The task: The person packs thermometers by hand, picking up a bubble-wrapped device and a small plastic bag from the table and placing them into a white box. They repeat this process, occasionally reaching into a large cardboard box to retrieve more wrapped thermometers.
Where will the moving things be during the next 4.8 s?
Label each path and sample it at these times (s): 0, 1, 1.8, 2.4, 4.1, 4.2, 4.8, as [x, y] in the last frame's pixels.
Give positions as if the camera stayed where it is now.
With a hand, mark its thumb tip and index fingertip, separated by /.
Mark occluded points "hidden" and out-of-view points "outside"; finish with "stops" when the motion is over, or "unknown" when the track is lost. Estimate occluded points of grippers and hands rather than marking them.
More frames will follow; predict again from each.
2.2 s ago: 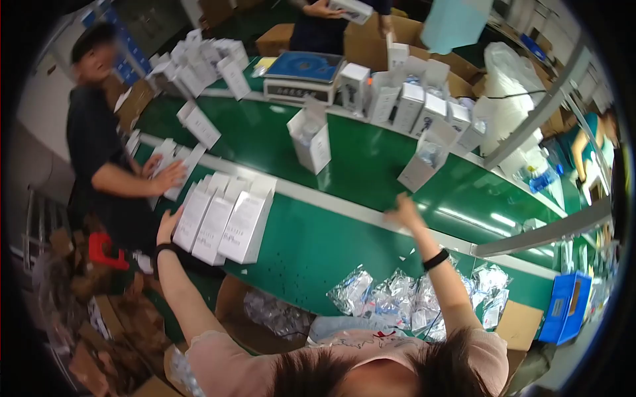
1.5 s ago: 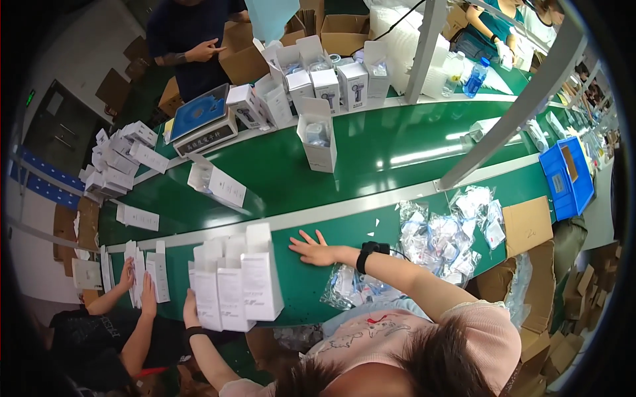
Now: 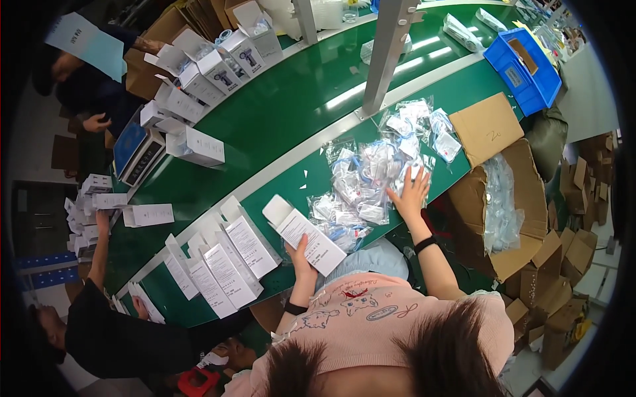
white product box: [308, 238] [274, 223] [302, 192] [275, 182] [280, 203] [278, 203] [271, 200]
bubble-wrapped thermometer: [383, 49] [383, 49] [383, 49] [337, 64] [245, 226] [244, 228] hidden
small plastic accessory bag: hidden hidden hidden hidden [320, 153] [297, 191] [281, 199]
left hand: [306, 237]/[294, 229] [268, 229]/[264, 217] [318, 220]/[259, 195] [296, 201]/[253, 187] [276, 213]/[270, 215] [273, 211]/[267, 211] [270, 205]/[264, 208]
right hand: [388, 190]/[411, 167] [348, 245]/[330, 236] [314, 221]/[303, 184] [335, 70]/[334, 60] [321, 156]/[323, 138] [300, 188]/[301, 176] [299, 240]/[291, 218]

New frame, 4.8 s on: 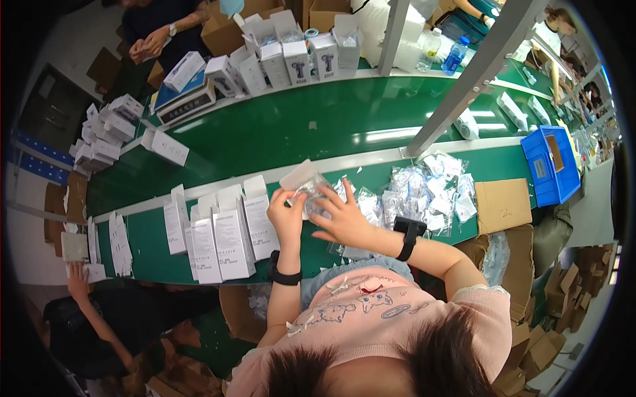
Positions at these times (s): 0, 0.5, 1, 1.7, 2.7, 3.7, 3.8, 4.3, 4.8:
white product box: [306, 191] [309, 198] [335, 118] [194, 152] stops
white product box: [260, 222] [257, 213] [297, 221] [306, 189] [312, 188] [297, 190] [298, 196] [296, 192] [316, 116]
bubble-wrapped thermometer: [465, 122] [465, 122] [465, 122] [429, 106] [340, 131] [281, 177] hidden hidden hidden
small plastic accessory bag: [314, 194] [315, 199] [338, 115] [320, 119] hidden hidden hidden hidden hidden
small plastic accessory bag: hidden hidden hidden hidden hidden [324, 164] [303, 179] [302, 192] [318, 127]
left hand: [303, 195]/[296, 195] [275, 221]/[255, 206] [316, 243]/[295, 215] [317, 202]/[287, 172] [340, 200]/[309, 192] [297, 199]/[288, 196] [287, 197]/[284, 197] [286, 193]/[283, 192] [253, 215]/[228, 199]
right hand: [316, 237]/[318, 214] [330, 211]/[332, 169] [333, 146]/[345, 110] [435, 120]/[443, 101] [331, 169]/[347, 138] [330, 172]/[332, 157] [314, 184]/[312, 172] [309, 205]/[303, 195] [318, 211]/[317, 173]

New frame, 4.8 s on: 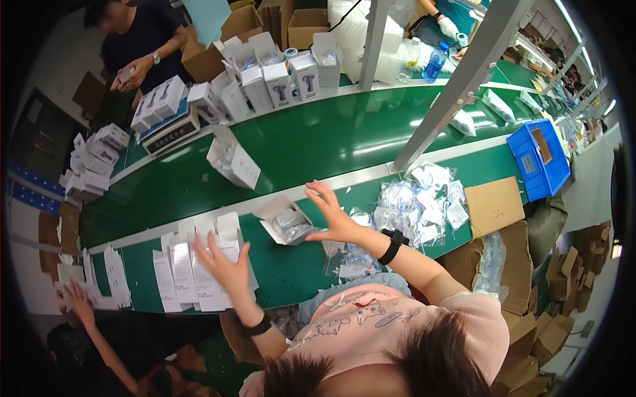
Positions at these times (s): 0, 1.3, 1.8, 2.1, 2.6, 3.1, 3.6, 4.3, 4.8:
white product box: [235, 256] [303, 214] [312, 183] [312, 184] [289, 206] [292, 223] [296, 221] [303, 222] [297, 224]
bubble-wrapped thermometer: [457, 118] [426, 105] [449, 159] [409, 159] [282, 194] [285, 230] [293, 227] [298, 231] hidden
small plastic accessory bag: hidden hidden hidden hidden hidden hidden hidden [332, 243] [295, 228]
left hand: [243, 246]/[217, 233] [310, 241]/[276, 212] [323, 216]/[298, 189] [326, 214]/[293, 198] [309, 213]/[270, 210] [313, 231]/[276, 221] [301, 224]/[294, 216] [297, 220]/[292, 214] [293, 220]/[290, 213]
right hand: [307, 237]/[302, 200] [433, 119]/[432, 96] [453, 142]/[457, 129] [431, 152]/[433, 129] [300, 198]/[294, 176] [335, 212]/[332, 196] [323, 209]/[319, 195] [336, 237]/[332, 221] [318, 217]/[311, 211]

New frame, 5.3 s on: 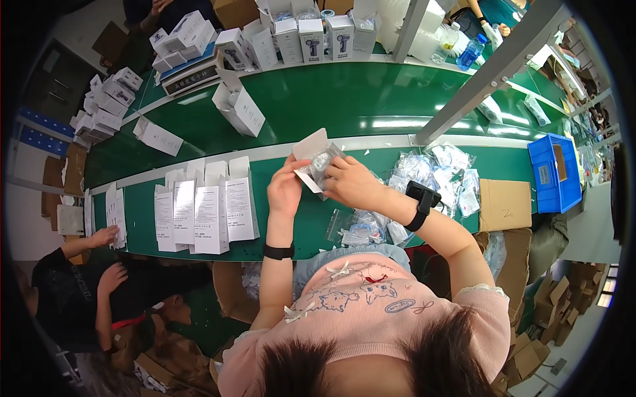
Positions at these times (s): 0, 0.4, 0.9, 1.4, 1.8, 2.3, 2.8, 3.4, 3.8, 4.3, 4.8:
white product box: [318, 164] [317, 162] [319, 158] [255, 118] stops
white product box: [240, 203] [238, 201] [292, 196] [292, 207] [314, 157] [335, 140] [333, 143] [345, 161] [344, 164] [339, 157] [335, 158]
bubble-wrapped thermometer: [489, 109] [489, 109] [489, 109] [489, 109] [455, 82] [469, 133] [411, 69] [385, 123] [366, 129] hidden hidden
small plastic accessory bag: [322, 167] [322, 164] [328, 160] [330, 98] [330, 98] [330, 98] hidden hidden hidden hidden hidden
small plastic accessory bag: hidden hidden hidden hidden hidden hidden hidden [443, 156] [405, 152] [340, 161] [336, 168]
left hand: [299, 176]/[305, 163] [253, 206]/[239, 191] [304, 226]/[286, 198] [295, 204]/[279, 185] [322, 188]/[299, 146] [346, 167]/[326, 146] [351, 171]/[323, 160] [349, 183]/[334, 169] [332, 173]/[325, 174] [326, 168]/[319, 168] [283, 215]/[264, 183]
right hand: [327, 196]/[327, 182] [331, 196]/[322, 176] [334, 182]/[327, 143] [384, 165]/[383, 135] [461, 110]/[463, 90] [480, 138]/[494, 128] [359, 143]/[384, 121] [438, 158]/[445, 148] [413, 159]/[422, 145] [350, 193]/[341, 177] [348, 185]/[342, 146]

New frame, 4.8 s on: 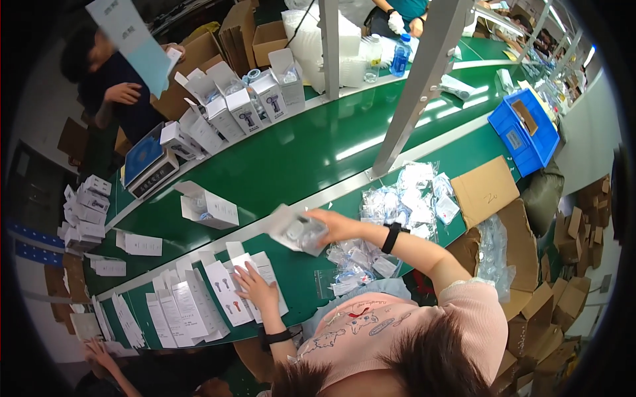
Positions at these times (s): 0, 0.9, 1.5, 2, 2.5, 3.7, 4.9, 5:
white product box: [296, 230] [314, 168] stops
white product box: [256, 284] [281, 285] [280, 294] [287, 297] [281, 296] [295, 269] [294, 229] [294, 232]
bubble-wrapped thermometer: hidden hidden hidden hidden [457, 242] [501, 226] [310, 208] [302, 214]
bubble-wrapped thermometer: hidden hidden hidden hidden hidden [517, 237] [368, 199] [368, 199]
left hand: [274, 286]/[246, 264] [280, 281]/[268, 250] [274, 284]/[256, 263] [281, 290]/[261, 268] [275, 293]/[254, 274] [287, 274]/[254, 261] [322, 240]/[290, 240] [322, 241]/[290, 242]
right hand: [320, 245]/[302, 211] [445, 237]/[441, 228] [445, 248]/[453, 247] [440, 250]/[450, 245] [467, 228]/[460, 226] [510, 227]/[494, 217] [302, 219]/[317, 176] [298, 224]/[305, 184]

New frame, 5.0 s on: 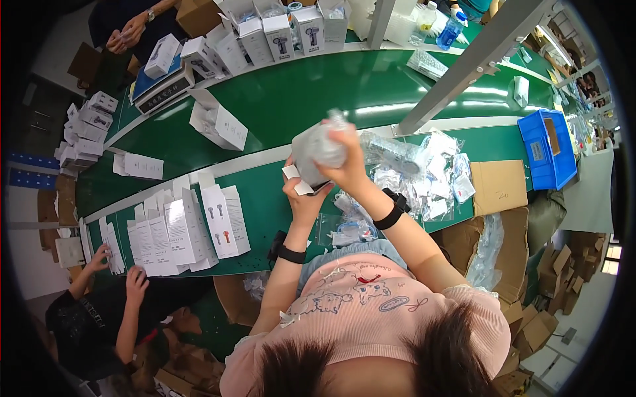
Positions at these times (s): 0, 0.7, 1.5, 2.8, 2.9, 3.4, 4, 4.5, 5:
white product box: [311, 166] [303, 182] [296, 181] [290, 79] stops
white product box: [224, 219] [224, 219] [224, 219] [299, 159] [306, 153] [306, 146] [297, 171] [292, 182] [289, 183]
bubble-wrapped thermometer: [326, 147] [305, 183] hidden hidden hidden hidden hidden hidden hidden
bubble-wrapped thermometer: [427, 66] [427, 66] [427, 66] [397, 92] [391, 93] [363, 134] [303, 177] [303, 181] hidden
small plastic accessory bag: hidden [348, 196] [291, 194] [289, 76] [289, 76] [289, 76] hidden hidden hidden
small plastic accessory bag: hidden hidden hidden hidden hidden hidden hidden [358, 195] [294, 188]
left hand: [333, 184]/[301, 177] [305, 192]/[296, 186] [292, 180]/[286, 180] [308, 186]/[286, 154] [313, 183]/[291, 151] [322, 179]/[295, 160] [311, 193]/[277, 185] [299, 194]/[287, 188] [281, 185]/[276, 186]
right hand: [318, 158]/[338, 116] [353, 193]/[349, 181] [314, 204]/[309, 197] [371, 84]/[366, 64] [366, 84]/[361, 66] [366, 115]/[386, 90] [338, 182]/[340, 160] [356, 190]/[355, 180] [308, 192]/[302, 189]

